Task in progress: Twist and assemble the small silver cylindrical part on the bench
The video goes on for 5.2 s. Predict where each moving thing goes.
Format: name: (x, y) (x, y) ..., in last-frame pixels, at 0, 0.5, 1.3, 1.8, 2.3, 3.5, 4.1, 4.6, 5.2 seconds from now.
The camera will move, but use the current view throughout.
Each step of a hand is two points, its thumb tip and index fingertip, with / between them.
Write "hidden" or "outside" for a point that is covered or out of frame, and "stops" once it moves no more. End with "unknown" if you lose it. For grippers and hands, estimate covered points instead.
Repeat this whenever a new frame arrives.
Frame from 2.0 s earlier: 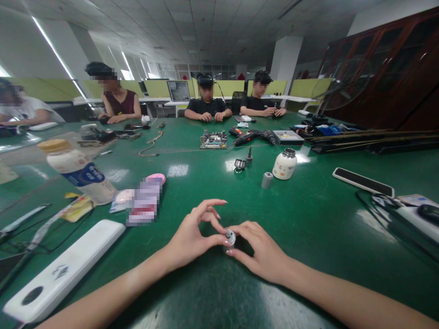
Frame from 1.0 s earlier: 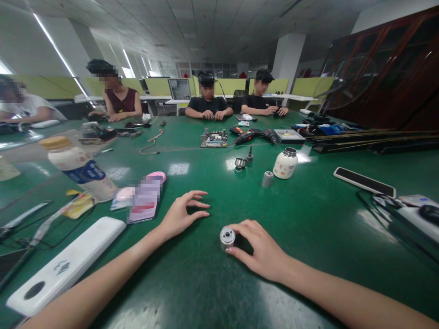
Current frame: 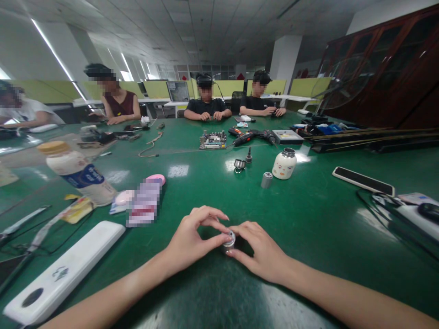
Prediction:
left hand: (231, 236)/(226, 221) (225, 238)/(233, 225) (225, 239)/(230, 211) (213, 212)/(206, 198) (213, 213)/(210, 206) (222, 239)/(227, 222) (226, 235)/(224, 225) (212, 210)/(206, 199) (210, 212)/(206, 202)

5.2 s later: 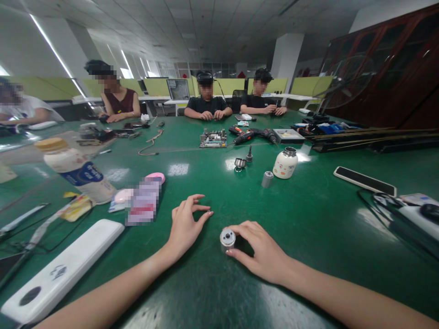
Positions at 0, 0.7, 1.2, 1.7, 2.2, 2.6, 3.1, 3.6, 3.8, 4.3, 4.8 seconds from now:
left hand: (210, 211)/(206, 201) (227, 235)/(221, 230) (228, 237)/(225, 230) (224, 246)/(237, 240) (226, 245)/(237, 239) (227, 245)/(239, 236) (230, 248)/(241, 245) (227, 246)/(234, 238) (228, 243)/(234, 239) (229, 238)/(234, 234) (215, 216)/(218, 211)

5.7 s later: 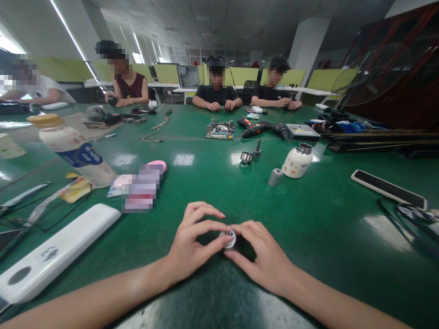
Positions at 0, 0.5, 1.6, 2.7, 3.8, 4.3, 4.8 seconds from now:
small silver cylindrical part: (228, 240) (227, 239) (228, 240) (240, 216) (241, 215) (240, 216) (243, 221)
left hand: (228, 236)/(231, 232) (222, 239)/(234, 226) (220, 227)/(217, 221) (221, 207)/(216, 204) (241, 221)/(238, 202) (236, 227)/(241, 212) (241, 231)/(245, 217)
right hand: (229, 253)/(226, 235) (229, 252)/(226, 235) (228, 253)/(225, 234) (239, 227)/(239, 212) (246, 228)/(246, 202) (250, 227)/(238, 214) (248, 217)/(246, 214)

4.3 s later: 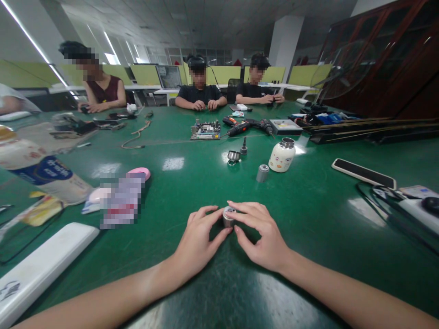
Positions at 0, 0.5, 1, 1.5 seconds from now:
left hand: (226, 229)/(230, 213) (232, 232)/(235, 217) stops
right hand: (239, 227)/(225, 216) (236, 217)/(233, 215) (245, 204)/(246, 204) (246, 204)/(247, 205)

